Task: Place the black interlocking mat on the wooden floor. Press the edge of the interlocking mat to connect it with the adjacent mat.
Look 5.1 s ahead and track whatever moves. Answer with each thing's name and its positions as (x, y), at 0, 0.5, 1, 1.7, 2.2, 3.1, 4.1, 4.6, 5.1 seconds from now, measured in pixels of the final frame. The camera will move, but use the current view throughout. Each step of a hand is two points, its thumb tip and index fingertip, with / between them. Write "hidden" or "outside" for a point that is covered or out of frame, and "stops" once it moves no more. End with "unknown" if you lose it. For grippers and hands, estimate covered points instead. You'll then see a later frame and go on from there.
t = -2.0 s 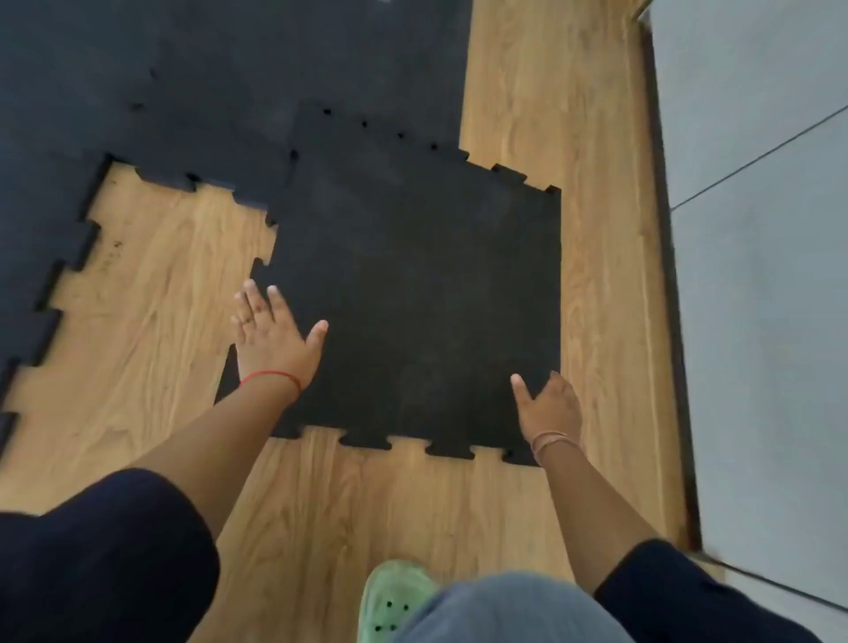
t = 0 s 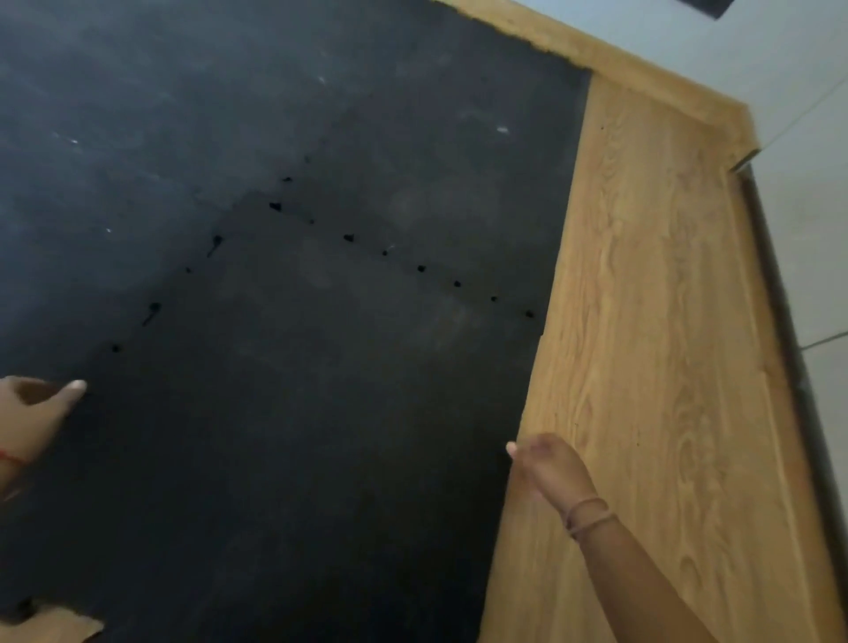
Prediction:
black interlocking mat tile: (285, 457) (273, 444) (275, 452) (319, 446) (291, 443) (288, 423) (296, 422) (249, 435) (279, 428)
right hand: (503, 441)/(512, 461) (515, 325)/(533, 337) (498, 374)/(516, 391) (314, 265)/(367, 249) (312, 275)/(354, 260) (225, 281)/(287, 214) (267, 277)/(306, 234) (199, 292)/(226, 228) (81, 423)/(109, 375)

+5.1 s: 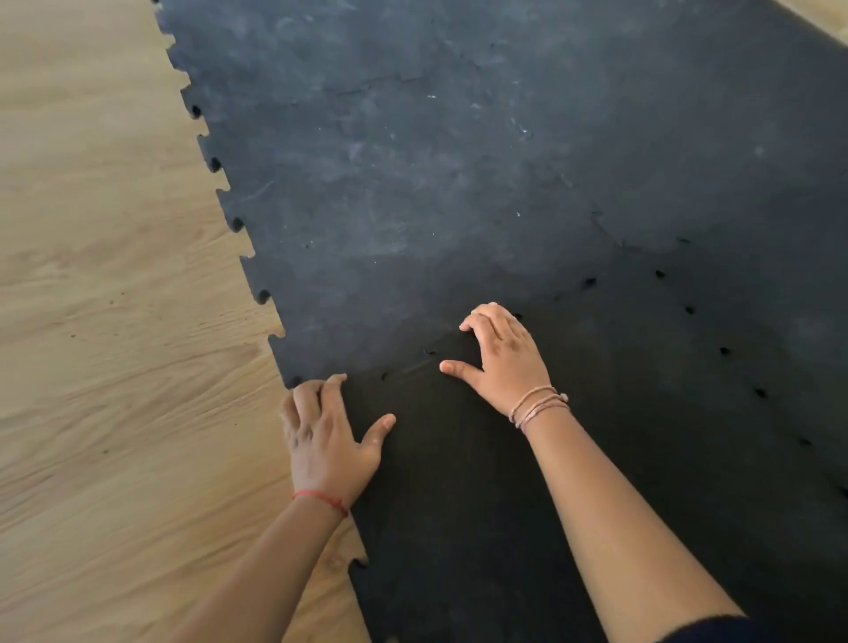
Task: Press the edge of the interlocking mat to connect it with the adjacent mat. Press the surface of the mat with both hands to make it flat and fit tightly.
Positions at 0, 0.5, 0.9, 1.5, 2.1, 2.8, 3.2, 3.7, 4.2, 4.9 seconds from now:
black interlocking mat tile: (596, 497) (588, 490) (583, 484) (564, 469) (564, 469) (564, 469) (564, 469) (564, 469) (564, 469) (622, 424)
left hand: (387, 414)/(338, 376) (393, 439)/(359, 384) (388, 448)/(374, 395) (436, 416)/(426, 365) (492, 378)/(480, 336) (461, 415)/(446, 366) (475, 397)/(456, 351) (537, 340)/(518, 309) (559, 347)/(544, 314) (563, 344)/(552, 304)
right hand: (439, 364)/(467, 335) (415, 393)/(449, 352) (402, 421)/(436, 345) (470, 375)/(510, 323) (514, 366)/(557, 298) (506, 372)/(518, 297) (537, 332)/(546, 303) (547, 308)/(586, 296) (609, 323)/(699, 293) (660, 304)/(738, 276)

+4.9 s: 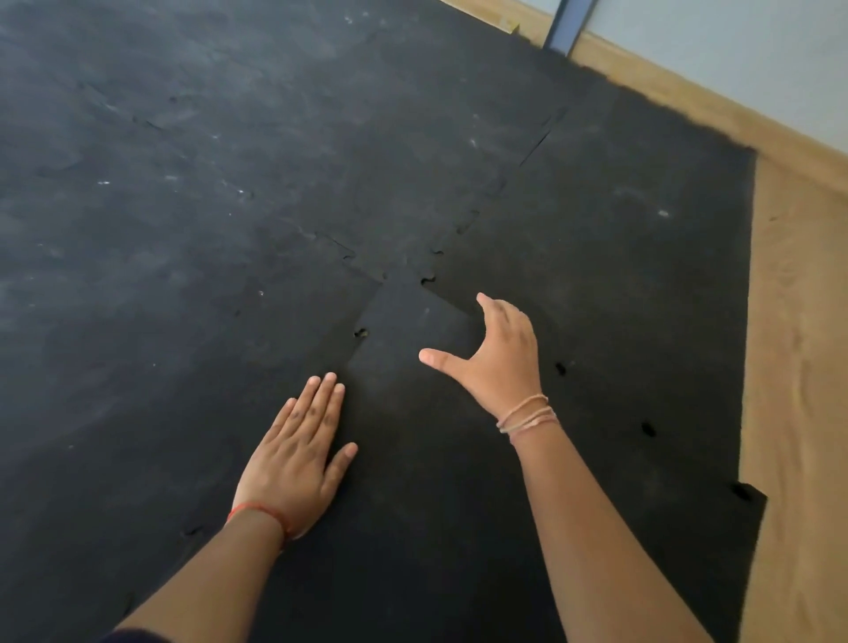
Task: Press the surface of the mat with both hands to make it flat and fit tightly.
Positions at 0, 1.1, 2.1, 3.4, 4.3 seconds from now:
black interlocking mat tile: (424, 510) (418, 506) (417, 511) (399, 491) (399, 491)
left hand: (350, 432)/(331, 384) (350, 430)/(331, 388) (370, 415)/(342, 372) (371, 418)/(343, 389) (398, 371)/(392, 313)
right hand: (423, 348)/(479, 288) (426, 335)/(474, 320) (432, 322)/(472, 320) (363, 370)/(379, 320) (432, 367)/(463, 320)

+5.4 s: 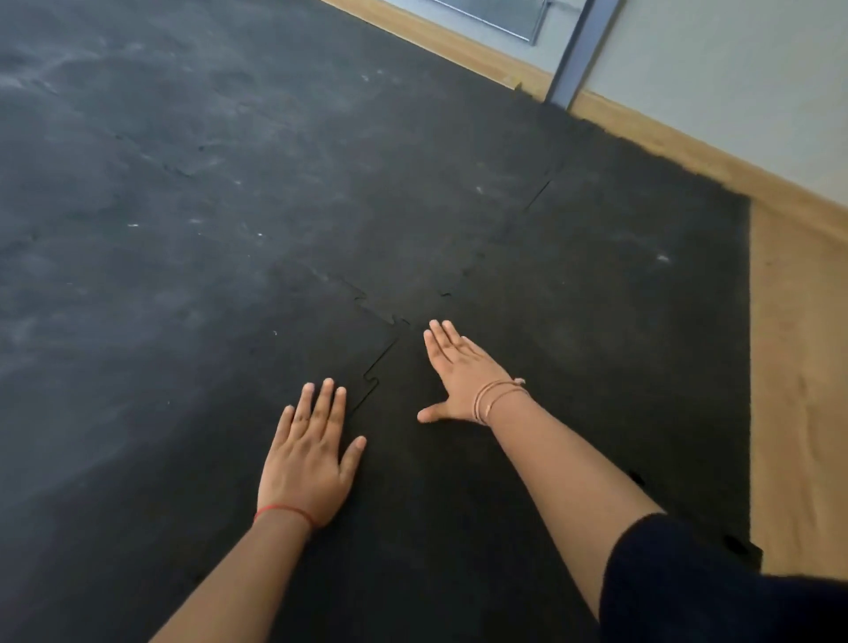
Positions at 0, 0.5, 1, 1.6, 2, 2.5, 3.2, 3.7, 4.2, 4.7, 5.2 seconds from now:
left hand: (362, 436)/(334, 380) (380, 402)/(355, 352) (392, 387)/(378, 340) (431, 382)/(423, 335) (460, 410)/(447, 362) (481, 425)/(473, 378) (566, 471)/(555, 419) (590, 493)/(584, 438) (656, 535)/(655, 479) (691, 575)/(683, 509) (708, 585)/(698, 517)
right hand: (413, 411)/(424, 327) (422, 416)/(422, 323) (417, 403)/(439, 336) (433, 396)/(464, 382) (463, 438)/(507, 393) (489, 462)/(527, 406) (561, 505)/(609, 451) (594, 533)/(652, 478) (633, 565)/(719, 524) (667, 608)/(755, 560) (675, 612)/(758, 584)

